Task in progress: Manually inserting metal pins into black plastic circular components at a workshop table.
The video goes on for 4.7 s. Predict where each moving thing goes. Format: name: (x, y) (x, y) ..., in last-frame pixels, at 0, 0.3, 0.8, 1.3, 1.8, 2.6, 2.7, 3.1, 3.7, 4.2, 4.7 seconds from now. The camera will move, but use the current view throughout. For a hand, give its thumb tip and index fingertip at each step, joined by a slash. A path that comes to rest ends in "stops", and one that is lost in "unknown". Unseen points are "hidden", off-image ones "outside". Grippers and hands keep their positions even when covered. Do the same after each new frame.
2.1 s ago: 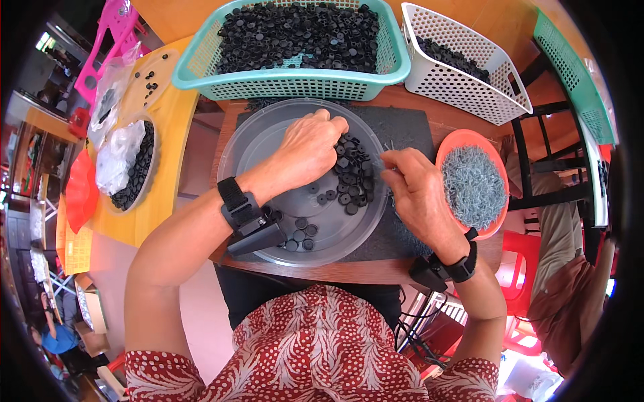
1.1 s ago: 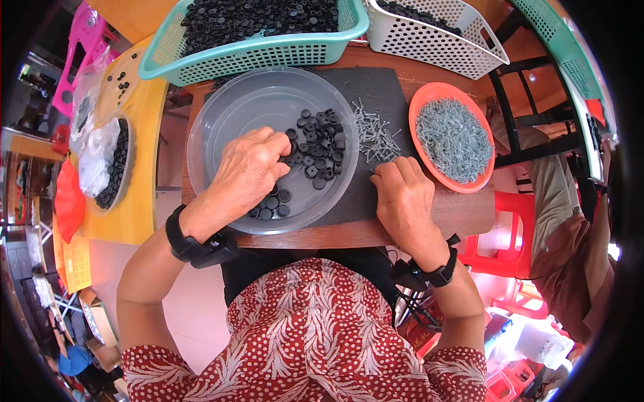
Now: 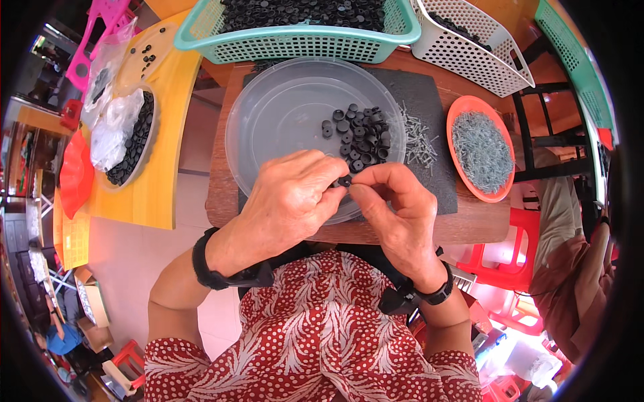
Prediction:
black plastic disc: (343, 181) (343, 189) (341, 196) (340, 194) (337, 194) (316, 176) (315, 176) (311, 174) stops
small metal pin: (350, 182) (347, 188) (347, 188) (347, 189) (342, 192) (327, 177) (327, 177) (323, 174) stops
black plastic disc: hidden hidden hidden hidden hidden hidden hidden (337, 127) (327, 177) (326, 185) (327, 184)
left hand: (337, 191)/(344, 174) (341, 198)/(345, 181) (340, 201)/(344, 182) (339, 205)/(342, 185) (337, 208)/(335, 188) (319, 187)/(315, 165) (317, 187)/(315, 165) (312, 184)/(310, 165) (306, 178)/(307, 162) stops
right hand: (360, 192)/(362, 183) (359, 197)/(360, 188) (359, 198)/(359, 183) (360, 194)/(359, 184) (351, 201)/(357, 195) (347, 133)/(351, 124) (346, 133)/(351, 124) (345, 132)/(341, 122) (332, 192)/(333, 165) (335, 197)/(331, 176) (329, 198)/(332, 175)

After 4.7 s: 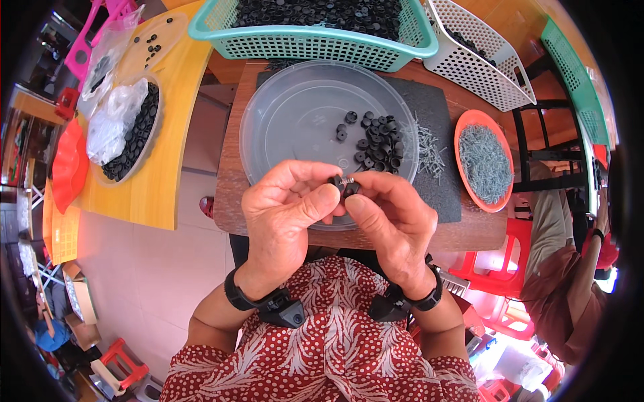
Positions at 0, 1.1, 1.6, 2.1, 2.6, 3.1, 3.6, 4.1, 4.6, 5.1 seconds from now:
black plastic disc: (336, 183) (348, 192) (350, 192) (352, 194) (353, 199) (355, 201) (359, 207) (361, 207) (365, 207) (357, 213)
small metal pin: (347, 180) (362, 192) (359, 192) hidden hidden hidden hidden hidden hidden hidden
black plastic disc: (350, 190) (367, 191) (364, 191) (362, 192) (359, 195) (359, 199) (362, 205) (365, 204) (367, 205) (360, 210)
left hand: (334, 188)/(332, 171) (353, 205)/(343, 183) (357, 201)/(346, 184) (357, 204)/(348, 183) (359, 212)/(352, 184) (358, 218)/(354, 188) (366, 223)/(358, 201) (370, 219)/(359, 203) (374, 220)/(360, 203) (368, 227)/(345, 207)
right hand: (352, 204)/(355, 181) (379, 195)/(370, 173) (372, 196)/(367, 172) (371, 199)/(371, 179) (371, 201)/(369, 185) (370, 204)/(371, 191) (372, 208)/(370, 197) (373, 207)/(373, 198) (375, 209)/(376, 203) (374, 217)/(371, 206)

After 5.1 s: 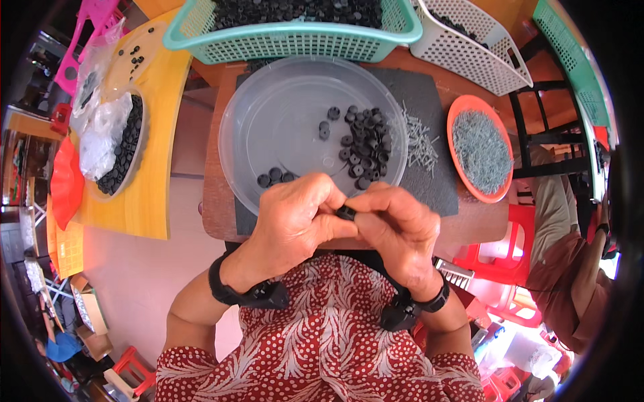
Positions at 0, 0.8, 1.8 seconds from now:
black plastic disc: (344, 214) (411, 127) hidden
black plastic disc: (347, 211) (413, 126) hidden
left hand: (356, 227)/(331, 208) (321, 151)/(321, 129) (314, 151)/(318, 134)
right hand: (362, 218)/(358, 207) (405, 138)/(416, 123) (464, 38)/(469, 31)

